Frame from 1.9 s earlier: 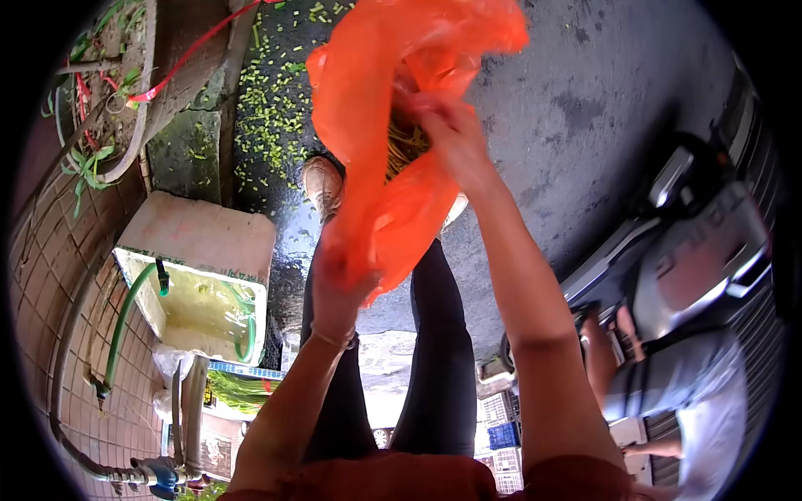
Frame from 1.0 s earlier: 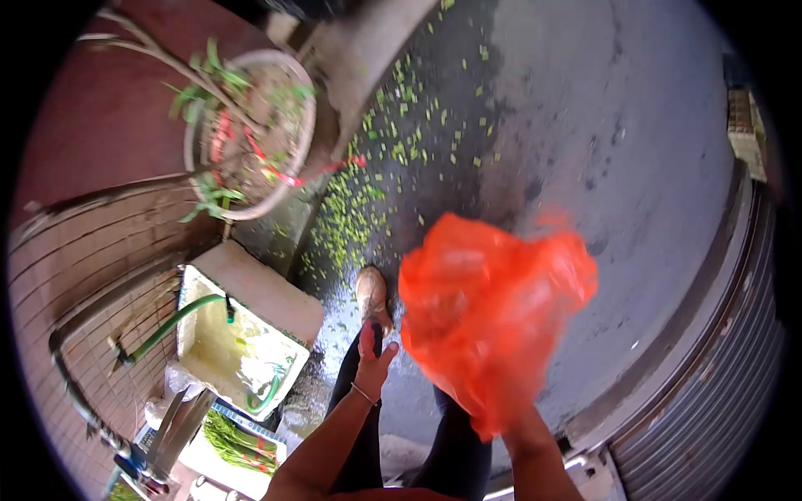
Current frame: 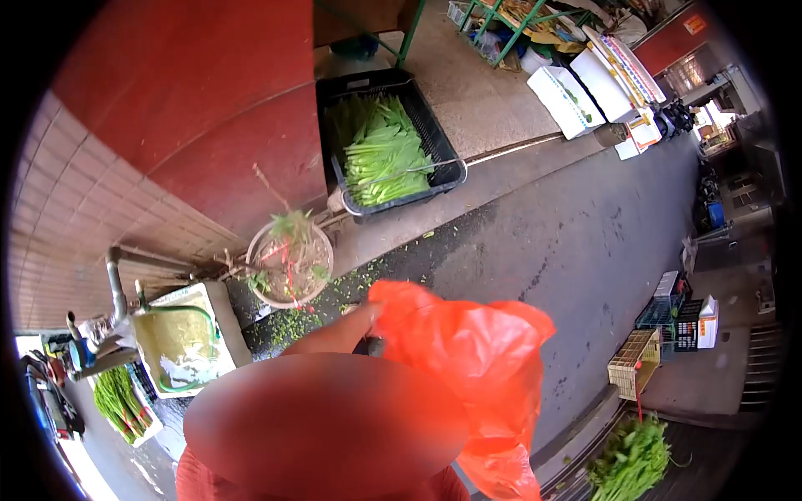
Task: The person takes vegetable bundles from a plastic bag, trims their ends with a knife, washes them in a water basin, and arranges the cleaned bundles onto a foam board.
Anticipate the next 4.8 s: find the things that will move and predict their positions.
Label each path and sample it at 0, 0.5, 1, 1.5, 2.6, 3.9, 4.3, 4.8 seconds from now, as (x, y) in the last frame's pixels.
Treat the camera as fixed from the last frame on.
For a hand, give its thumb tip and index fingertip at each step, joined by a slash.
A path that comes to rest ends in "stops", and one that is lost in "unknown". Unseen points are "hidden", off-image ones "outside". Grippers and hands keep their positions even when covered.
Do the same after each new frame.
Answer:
orange plastic bag: (470, 363) (409, 82) (383, 153) stops
bundle of greens with red tie: (629, 463) (543, 407) (494, 206) (372, 339) (234, 480) (188, 455) (199, 462) (210, 454)
small knife with green handle: hidden hidden hidden hidden (212, 372) (187, 432) (203, 441) (226, 452)
left hand: (402, 286)/(415, 298) (379, 142)/(361, 120) (474, 249)/(432, 213) (399, 346)/(340, 323) (238, 481)/(222, 461) (179, 441)/(189, 421) (191, 459)/(209, 442) (202, 453)/(222, 433)
right hand: (585, 462)/(592, 447) (583, 400)/(580, 391) (500, 222)/(497, 190) (386, 361)/(353, 323) (210, 369)/(219, 372) (186, 437)/(179, 420) (214, 443)/(208, 429) (221, 456)/(219, 421)

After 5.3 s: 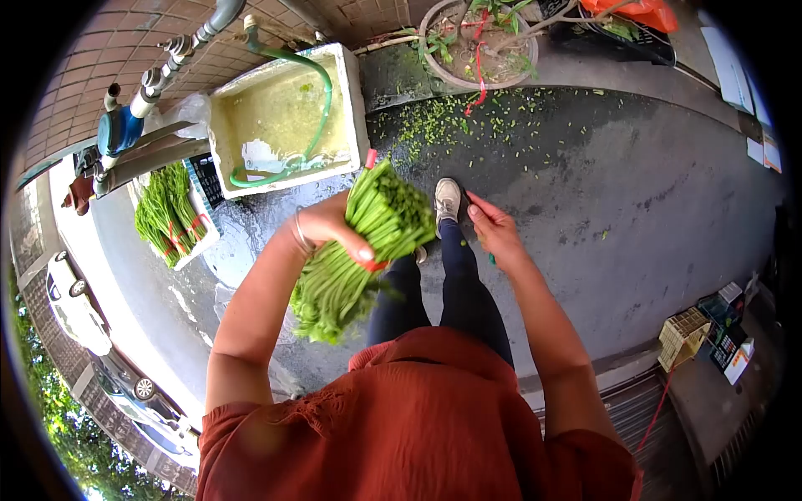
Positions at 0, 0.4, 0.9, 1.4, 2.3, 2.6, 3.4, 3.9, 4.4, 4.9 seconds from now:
bundle of greens with red tie: (360, 250) (364, 234) (369, 255) (364, 247) (367, 250) (358, 264) (319, 256) (247, 186) (253, 148) (283, 119)
small knife with green handle: (474, 223) (422, 202) (474, 240) (423, 221) (465, 215) (409, 241) (482, 137) hidden hidden hidden
left hand: (364, 258)/(395, 211) (409, 227)/(386, 177) (402, 253)/(381, 204) (409, 242)/(388, 196) (377, 269)/(390, 210) (354, 281)/(395, 222) (366, 260)/(358, 215) (295, 208)/(308, 193) (251, 170)/(266, 168) (288, 133)/(301, 138)
right hand: (467, 213)/(461, 202) (416, 206)/(419, 164) (466, 228)/(461, 213) (423, 223)/(425, 193) (461, 208)/(451, 190) (407, 245)/(405, 192) (466, 120)/(477, 126) (264, 161)/(277, 183) (258, 139)/(260, 148) (282, 122)/(305, 114)

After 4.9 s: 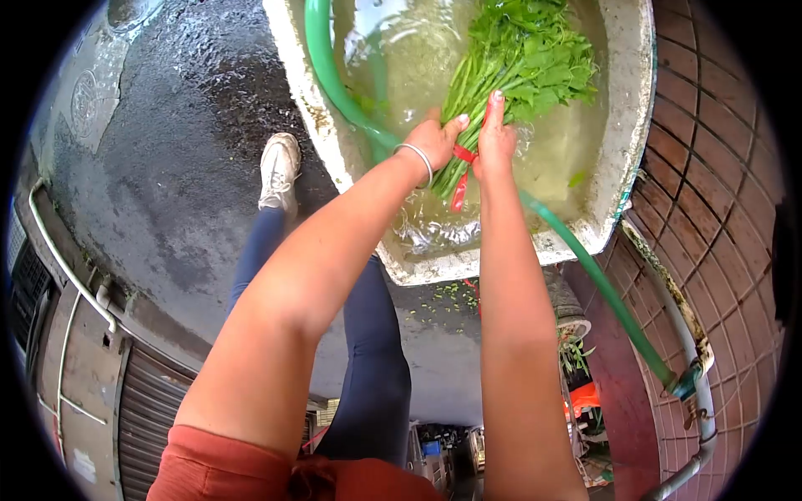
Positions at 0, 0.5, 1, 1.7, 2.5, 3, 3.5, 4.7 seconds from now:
bundle of greens with red tie: (501, 88) (500, 94) (500, 94) (491, 63) (487, 390) hidden hidden hidden
left hand: (472, 119)/(444, 119) (500, 94)/(446, 83) (475, 85)/(457, 88) (336, 149)/(329, 121) (136, 412)/(138, 410) unknown
right hand: (498, 93)/(493, 116) (505, 93)/(486, 99) (519, 120)/(506, 121) (477, 111)/(479, 121) (509, 424)/(506, 386) unknown

